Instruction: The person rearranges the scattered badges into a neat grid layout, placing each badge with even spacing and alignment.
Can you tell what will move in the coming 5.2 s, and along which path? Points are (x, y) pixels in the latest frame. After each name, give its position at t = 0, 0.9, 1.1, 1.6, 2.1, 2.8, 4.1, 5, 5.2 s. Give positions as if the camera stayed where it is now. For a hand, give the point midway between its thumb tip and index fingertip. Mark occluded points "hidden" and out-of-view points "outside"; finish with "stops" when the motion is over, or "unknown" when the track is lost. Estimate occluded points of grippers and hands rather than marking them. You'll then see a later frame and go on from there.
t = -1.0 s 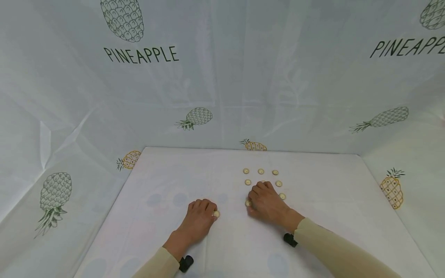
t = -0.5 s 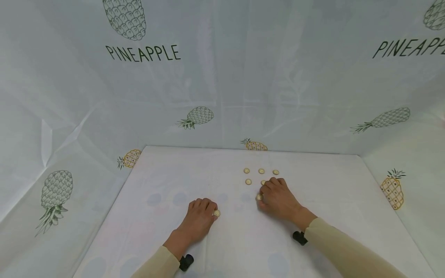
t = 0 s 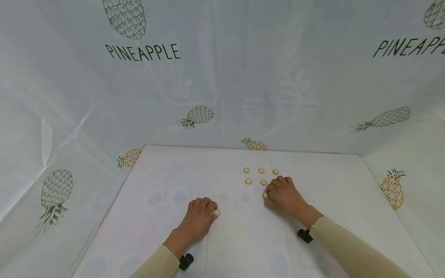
small round gold badge: (217, 212) (217, 212) (217, 212) (217, 212) (217, 212) (218, 213) (230, 200) (249, 194) (249, 194)
left hand: (216, 217) (216, 216) (216, 217) (216, 217) (217, 217) (217, 217) (228, 202) (248, 196) (249, 197)

